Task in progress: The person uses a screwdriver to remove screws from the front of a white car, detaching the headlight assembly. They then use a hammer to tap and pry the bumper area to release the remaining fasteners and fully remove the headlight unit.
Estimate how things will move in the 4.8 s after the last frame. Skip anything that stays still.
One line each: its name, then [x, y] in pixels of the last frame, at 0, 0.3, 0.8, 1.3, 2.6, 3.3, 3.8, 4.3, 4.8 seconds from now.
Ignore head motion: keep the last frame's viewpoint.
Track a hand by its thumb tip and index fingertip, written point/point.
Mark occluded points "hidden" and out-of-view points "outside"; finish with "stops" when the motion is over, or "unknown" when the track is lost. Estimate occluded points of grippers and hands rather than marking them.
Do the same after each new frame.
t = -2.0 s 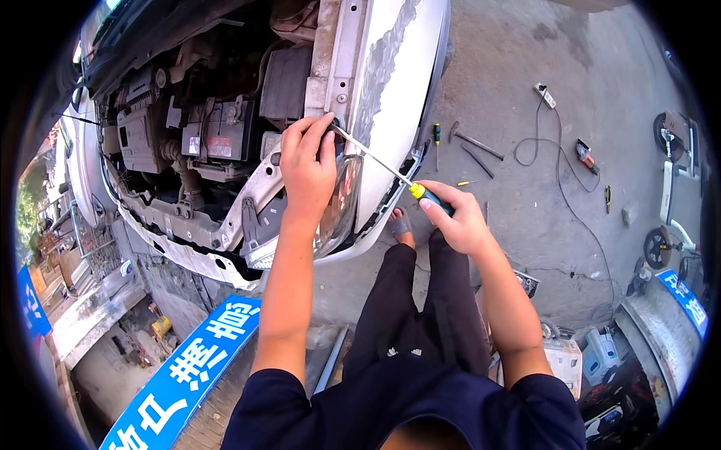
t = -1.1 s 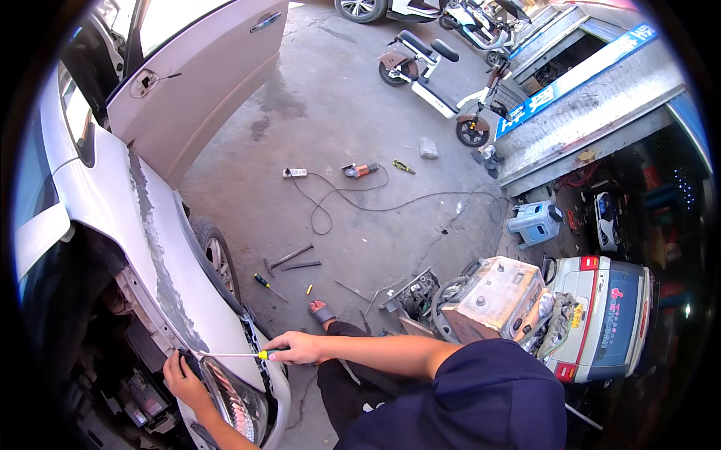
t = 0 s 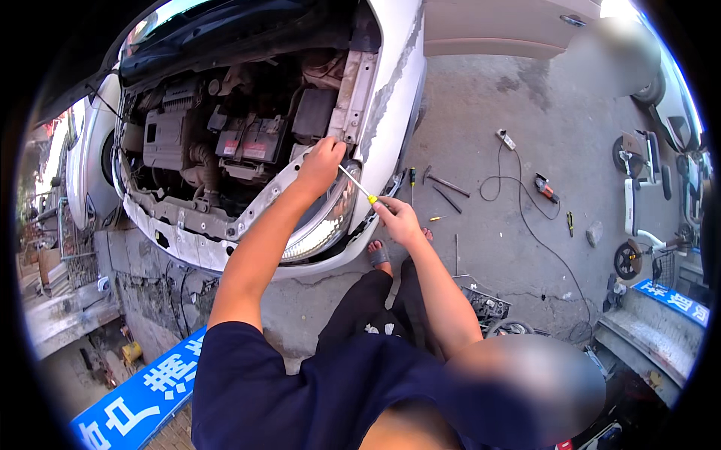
long screwdriver with green and yellow handle: [366, 192] [379, 202] [373, 197] [365, 196] [395, 172] [388, 167] [394, 162] [386, 154] [398, 169]
left hand: [335, 155]/[340, 147] [340, 157]/[341, 153] [341, 150]/[337, 145] [336, 152]/[334, 148] [334, 161]/[332, 154] [333, 163]/[333, 155] [334, 164]/[334, 156] [334, 168]/[333, 160] [332, 170]/[330, 162]
right hand: [375, 206]/[375, 203] [389, 217]/[388, 214] [383, 212]/[380, 211] [377, 209]/[370, 207] [416, 177]/[412, 177] [408, 168]/[403, 167] [417, 169]/[416, 162] [407, 156]/[402, 146] [422, 173]/[419, 165]

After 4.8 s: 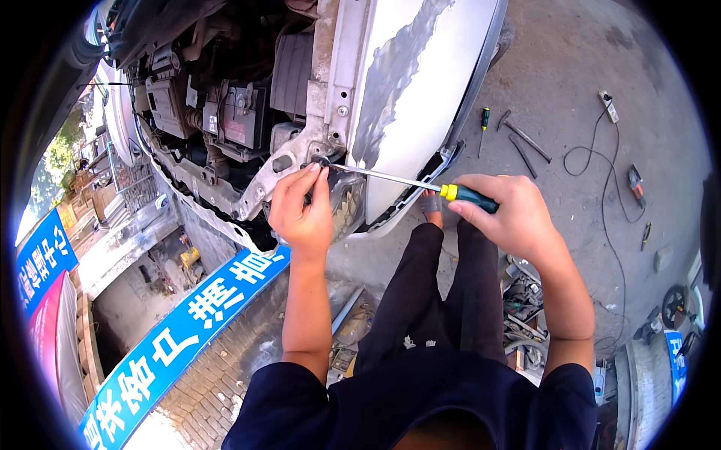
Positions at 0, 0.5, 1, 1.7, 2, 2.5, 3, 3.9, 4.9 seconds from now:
long screwdriver with green and yellow handle: [426, 186] [415, 199] [395, 202] [392, 165] [390, 159] [405, 159] [463, 217] [497, 257] [399, 228]
small black fastener clip: [323, 162] [323, 162] hidden hidden hidden [324, 176] [203, 81] hidden hidden
left hand: [323, 173]/[316, 167] [324, 167]/[317, 158] [314, 154]/[314, 144] [309, 135]/[310, 127] [308, 143]/[309, 134] [327, 168]/[327, 156] [227, 80]/[221, 72] [261, 257]/[257, 257] [282, 231]/[272, 222]
right hand: [463, 204]/[465, 181] [443, 225]/[449, 206] [422, 231]/[430, 212] [400, 175]/[422, 182] [398, 172]/[421, 173] [408, 165]/[429, 162] [467, 233]/[469, 242] [475, 265]/[479, 273] [378, 227]/[385, 233]

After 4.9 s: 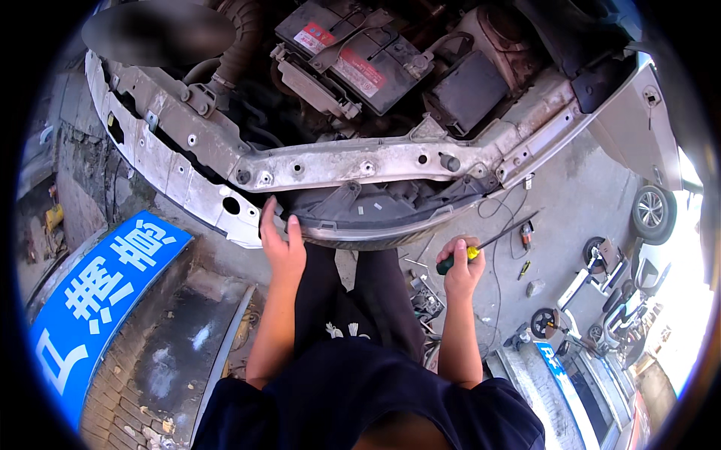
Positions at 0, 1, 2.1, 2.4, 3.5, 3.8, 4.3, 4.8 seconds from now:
long screwdriver with green and yellow handle: [484, 245] [493, 229] [467, 218] [453, 188] [399, 359] [288, 355] [287, 300] [272, 303]
car headlight assembly: [377, 214] [379, 236] [360, 217] [351, 194] [367, 209] stops
left hand: [292, 218]/[274, 201] [312, 222]/[303, 200] [263, 223]/[278, 216] [260, 196]/[271, 191] [281, 282]/[280, 269] [293, 337]/[313, 333] [294, 285]/[302, 304] [293, 310]/[305, 289]
right hand: [460, 241]/[457, 246] [461, 232]/[460, 245] [460, 208]/[464, 210] [442, 195]/[448, 201] [388, 361]/[386, 355] [285, 366]/[296, 354] [367, 392]/[371, 384] [373, 391]/[388, 385]

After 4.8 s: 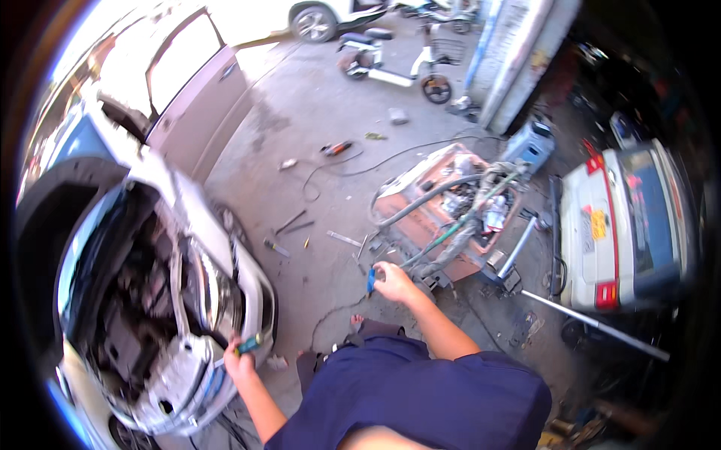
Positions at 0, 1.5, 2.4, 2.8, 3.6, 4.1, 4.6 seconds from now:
long screwdriver with green and yellow handle: [235, 352] [176, 232] [180, 239] [180, 233] [255, 256] [272, 296] [247, 237]
car headlight assembly: [214, 297] [214, 284] [212, 285] [214, 286] [222, 295] [222, 295] [236, 295]
left hand: [235, 339]/[231, 329] [199, 302]/[203, 308] [200, 309]/[200, 322] [200, 308]/[200, 320] [200, 337]/[195, 340] [214, 341]/[214, 338] [236, 352]/[242, 349]
right hand: [377, 283]/[375, 267] [188, 239]/[190, 232] [188, 246]/[195, 239] [188, 246]/[194, 242] [255, 271]/[261, 273] [269, 302]/[273, 307] [241, 251]/[246, 253]

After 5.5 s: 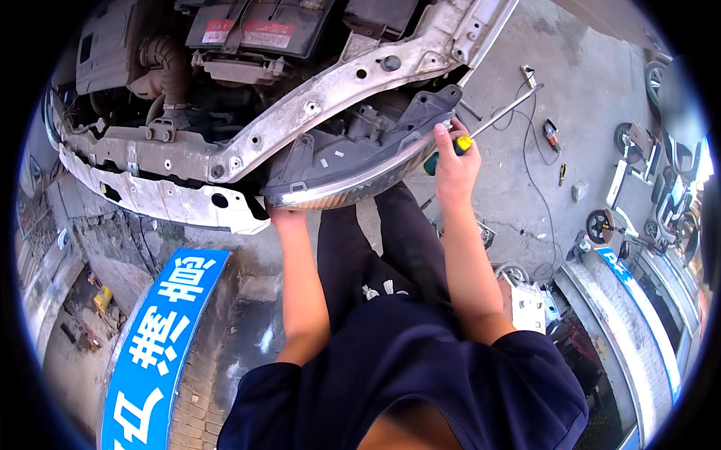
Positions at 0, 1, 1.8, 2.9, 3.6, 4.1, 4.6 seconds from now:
long screwdriver with green and yellow handle: [479, 132] [461, 137] [459, 158] [450, 227] [472, 237] [480, 220] [466, 213]
car headlight assembly: [360, 157] [361, 156] [367, 164] [370, 181] [390, 198] [384, 220] [359, 224]
left hand: [267, 183]/[280, 162] [292, 163]/[269, 161] [286, 188]/[269, 182] [269, 230]/[257, 223] [296, 259]/[286, 249] [353, 278]/[344, 276] [367, 277]/[357, 274]
right hand: [438, 128]/[443, 141] [414, 145]/[429, 154] [414, 173]/[428, 177] [399, 246]/[417, 230] [440, 266]/[438, 242] [487, 238]/[456, 236] [456, 227]/[446, 231]

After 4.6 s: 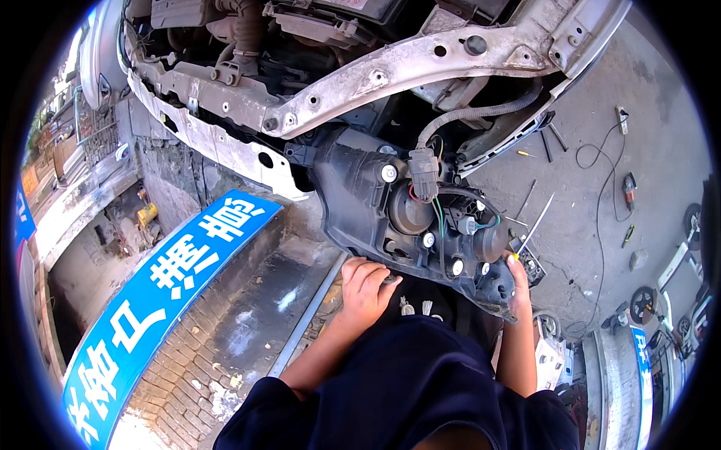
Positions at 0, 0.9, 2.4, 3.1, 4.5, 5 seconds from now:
long screwdriver with green and yellow handle: [524, 244] [511, 240] [403, 253] [467, 236] [378, 261] [384, 250]
car headlight assembly: [408, 219] [419, 219] [427, 223] stops
grey wiring connector with corrugated cable: [424, 172] [424, 172] [424, 169] [422, 184] [401, 169] [406, 157]
left hand: [397, 277]/[386, 271] [381, 159]/[371, 133] [380, 126]/[406, 127] [384, 135]/[411, 135] [403, 115]/[423, 126] [406, 106]/[422, 117]
right hand: [508, 257]/[497, 256] [485, 245]/[481, 249] [400, 299]/[422, 270] [484, 275]/[486, 252] [365, 298]/[384, 276] [375, 278]/[393, 255]

